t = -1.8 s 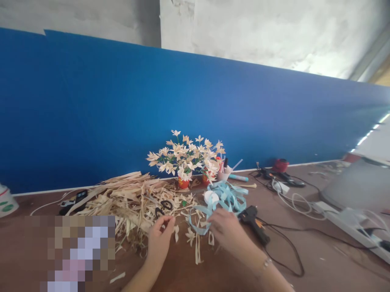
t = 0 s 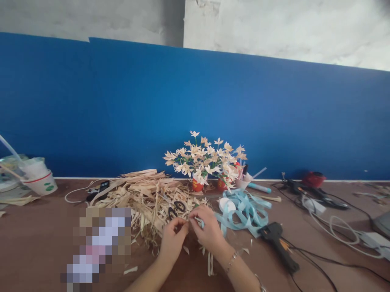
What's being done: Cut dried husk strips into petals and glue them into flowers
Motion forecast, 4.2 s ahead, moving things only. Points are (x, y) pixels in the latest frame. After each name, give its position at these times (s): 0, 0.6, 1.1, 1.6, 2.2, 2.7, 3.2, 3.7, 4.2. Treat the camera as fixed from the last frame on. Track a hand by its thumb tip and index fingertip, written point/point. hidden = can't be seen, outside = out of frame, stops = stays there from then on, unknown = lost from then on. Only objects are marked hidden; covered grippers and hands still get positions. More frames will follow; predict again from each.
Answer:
black hot glue gun: (277, 241) (277, 241) (277, 241) (277, 241) (277, 241) (277, 241) (277, 241) (273, 236) (280, 224)
right hand: (193, 218)/(190, 220) (198, 212)/(194, 205) (195, 213)/(195, 217) (195, 213)/(196, 218) (196, 213)/(198, 221) (196, 214)/(198, 221) (199, 208)/(200, 216) (286, 252)/(281, 243) (276, 230)/(279, 228)

